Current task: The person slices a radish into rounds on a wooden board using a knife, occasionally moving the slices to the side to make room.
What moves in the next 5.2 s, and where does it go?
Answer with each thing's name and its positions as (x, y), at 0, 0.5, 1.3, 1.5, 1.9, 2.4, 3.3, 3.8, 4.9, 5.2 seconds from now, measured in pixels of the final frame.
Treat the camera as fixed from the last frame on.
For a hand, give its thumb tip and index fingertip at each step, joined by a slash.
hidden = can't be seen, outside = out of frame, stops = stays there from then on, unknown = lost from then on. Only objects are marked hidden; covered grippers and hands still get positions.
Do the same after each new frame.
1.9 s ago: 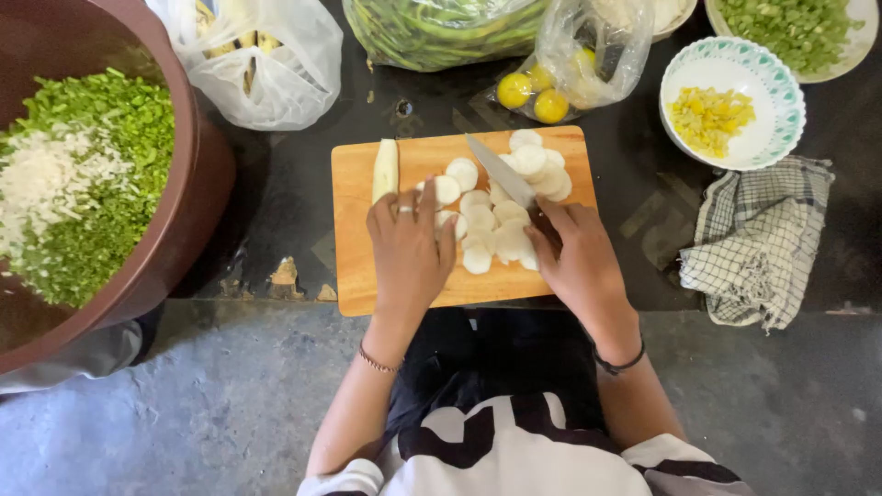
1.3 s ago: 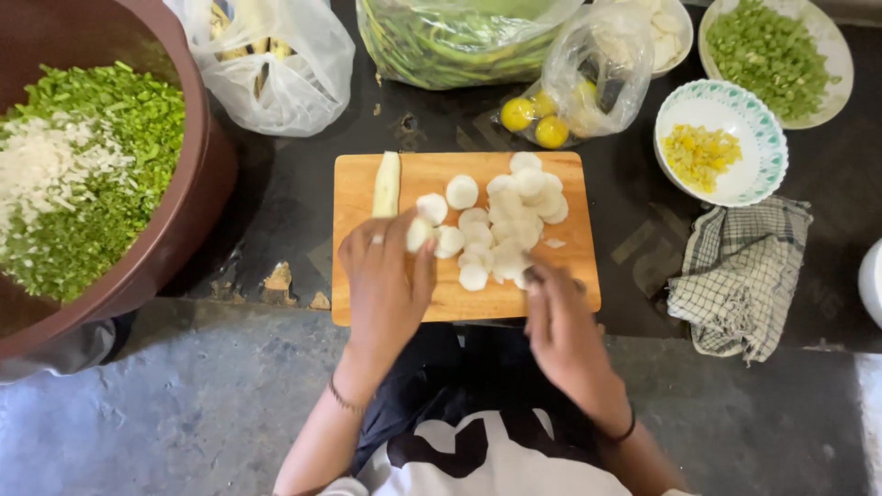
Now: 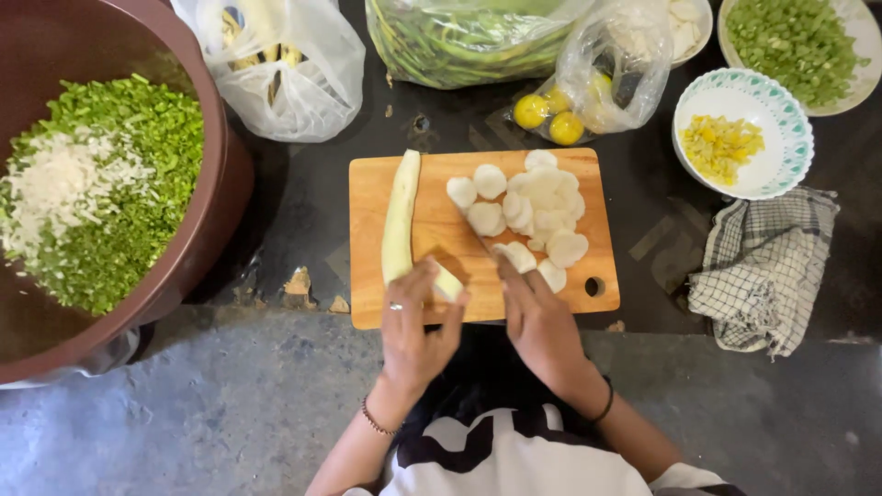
kitchen knife: (482, 242) (483, 257) (481, 282) (483, 285) (478, 288) (470, 272) (478, 267) (474, 281) (477, 272) (476, 271)
short peeled radish piece: (444, 280) (458, 285) (467, 277) stops
left hand: (464, 291)/(433, 267) (471, 296)/(450, 261) (471, 289)/(457, 273) stops
right hand: (506, 288)/(499, 256) (505, 290)/(499, 268) (506, 331)/(504, 307) (507, 334)/(503, 308) (498, 337)/(507, 312) (490, 325)/(496, 302) (494, 315)/(501, 287) (490, 330)/(499, 315) (495, 328)/(505, 323) (488, 321)/(494, 306)

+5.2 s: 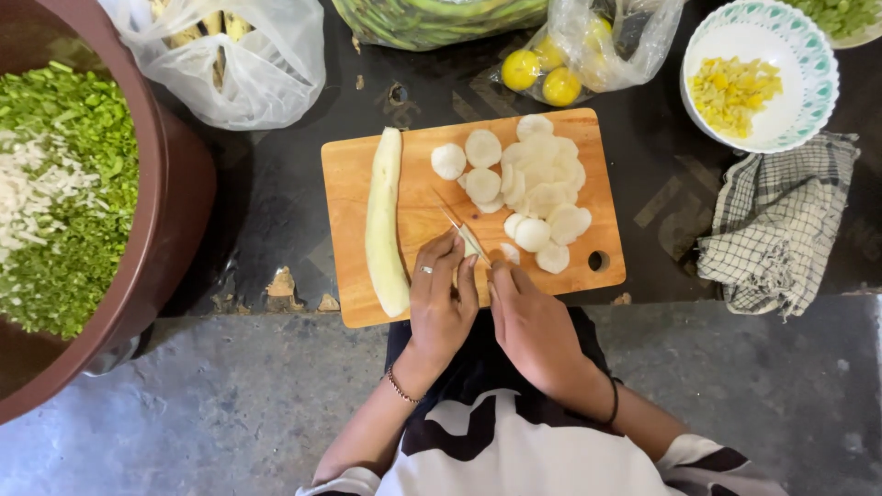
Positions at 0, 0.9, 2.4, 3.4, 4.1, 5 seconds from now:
right hand: (491, 293)/(497, 276) (499, 293)/(497, 266) (506, 305)/(512, 281) (505, 300)/(509, 283) (498, 286)/(503, 260) (491, 287)/(497, 274)

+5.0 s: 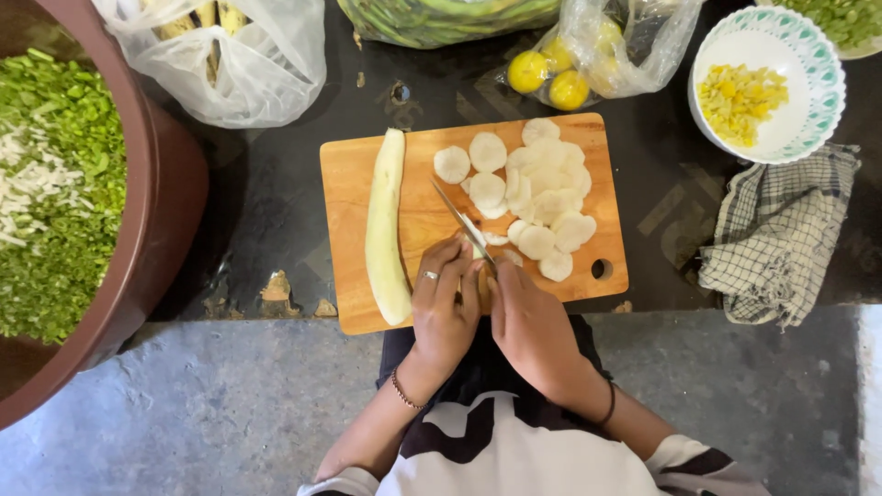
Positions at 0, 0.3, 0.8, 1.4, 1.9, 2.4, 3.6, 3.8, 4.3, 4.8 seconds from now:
kitchen knife: (473, 236) (475, 240) (475, 246) (468, 242) (487, 254) (498, 240) (484, 254) stops
right hand: (494, 290)/(500, 277) (498, 293)/(503, 271) (496, 299)/(504, 286) (496, 297)/(500, 277) (500, 287)/(509, 236) (513, 284)/(514, 263) (504, 303)/(512, 288) (500, 298)/(507, 283) (504, 303)/(509, 276) (507, 295)/(510, 263)

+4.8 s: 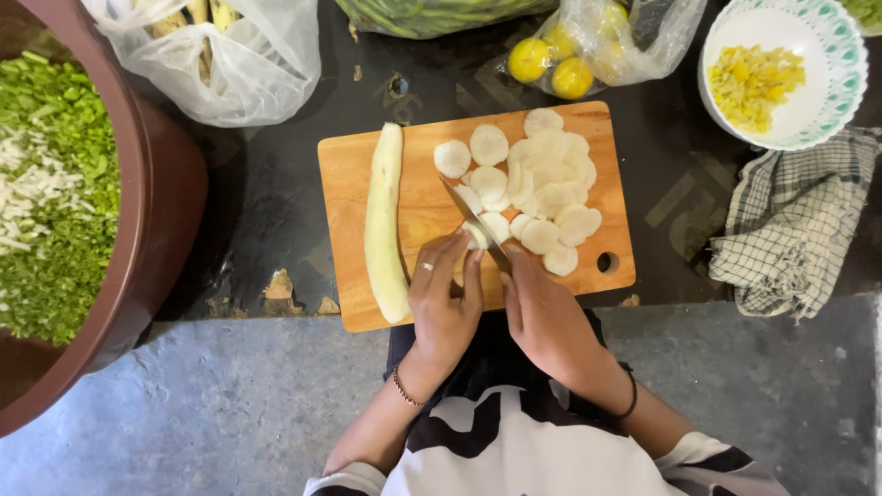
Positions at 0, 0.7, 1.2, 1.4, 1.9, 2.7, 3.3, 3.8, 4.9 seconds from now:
kitchen knife: (484, 234) (472, 231) (462, 223) (466, 232) (469, 241) (513, 262) (490, 280) (481, 235) (492, 244)
long peeled white radish: (380, 223) (380, 223) (380, 223) (380, 223) (380, 223) (380, 223) (380, 223) (380, 223) (387, 257)
short peeled radish piece: (474, 236) (464, 232) (456, 226) (453, 224) (445, 228) (446, 244) (442, 211) (449, 184) (449, 184)
small bunch of round radish slices: (528, 233) (528, 233) (528, 233) (528, 233) (528, 233) (487, 246) (497, 230) stops
left hand: (474, 251)/(466, 235) (465, 251)/(464, 239) (466, 251)/(462, 241) (458, 242)/(448, 233) (458, 240)/(435, 222) (469, 255)/(466, 224) (459, 262)/(450, 226) (361, 280)/(403, 243) (473, 266)/(456, 225)
right hand: (506, 282)/(509, 249) (492, 279)/(498, 264) (488, 275)/(495, 266) (490, 283)/(499, 259) (496, 284)/(505, 268) (557, 312)/(522, 263) (534, 318)/(505, 286) (512, 286)/(495, 232) (512, 297)/(512, 261)

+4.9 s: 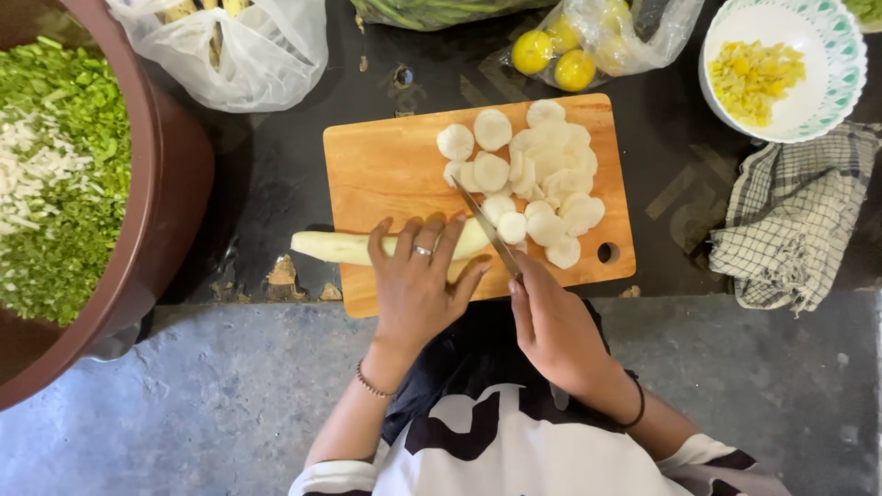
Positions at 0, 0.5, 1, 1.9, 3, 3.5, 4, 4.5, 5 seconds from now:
kitchen knife: (495, 237) (488, 240) (484, 236) (487, 245) (476, 236) (473, 232) (494, 252) (493, 250) (476, 235)
left hand: (476, 259)/(460, 218) (471, 250)/(456, 221) (468, 251)/(453, 222) (467, 250)/(449, 220) (468, 250)/(448, 220) (467, 253)/(448, 223) (467, 250)/(448, 223) (466, 250)/(445, 227) (465, 251)/(444, 231)
right hand: (514, 290)/(514, 254) (505, 293)/(515, 279) (498, 286)/(513, 280) (506, 300)/(522, 295) (498, 295)/(505, 262) (495, 288)/(506, 264) (514, 300)/(531, 298) (514, 301)/(530, 298) (495, 287)/(508, 255)

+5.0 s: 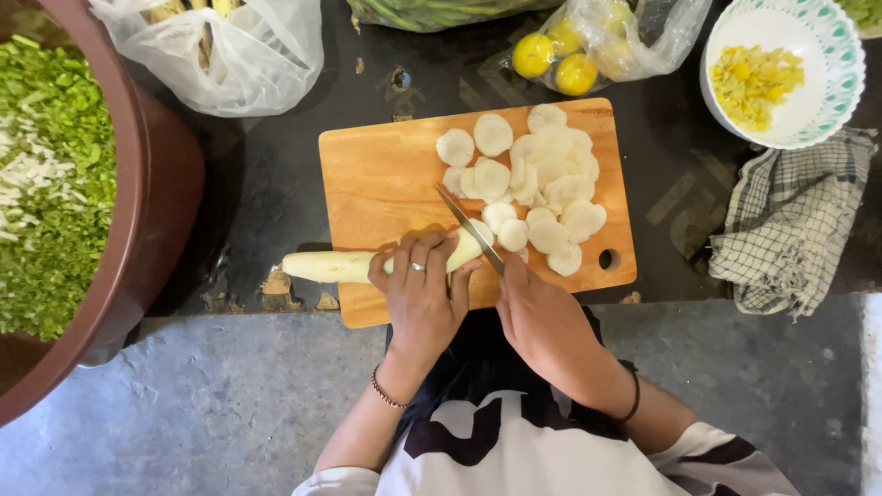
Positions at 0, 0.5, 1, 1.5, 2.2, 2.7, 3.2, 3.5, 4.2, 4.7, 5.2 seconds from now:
kitchen knife: (482, 241) (487, 256) (487, 259) (468, 237) (485, 223) (529, 241) (544, 247) (584, 231) (539, 220) (540, 220) (498, 247)
long peeled white radish: (383, 266) (379, 268) (380, 268) (384, 275) (400, 257) stops
small bunch of round radish slices: (507, 227) (507, 227) (507, 227) (507, 227) (507, 227) (522, 228) (520, 229) (520, 229) (519, 229) (520, 216) (520, 214)
left hand: (472, 259)/(451, 238) (469, 260)/(449, 239) (470, 263)/(449, 241) (477, 263)/(455, 243) (490, 251)/(469, 232) (491, 257)/(465, 235) (495, 259)/(500, 245) (482, 252)/(483, 249) (487, 259)/(469, 228) stops
right hand: (502, 294)/(515, 261) (505, 310)/(519, 291) (510, 312)/(524, 304) (495, 285)/(505, 276) (510, 267)/(516, 263) (548, 275)/(546, 245) (569, 274)/(561, 245) (578, 268)/(591, 226) (532, 249)/(551, 238) (538, 260)/(546, 230) (520, 290)/(519, 269)

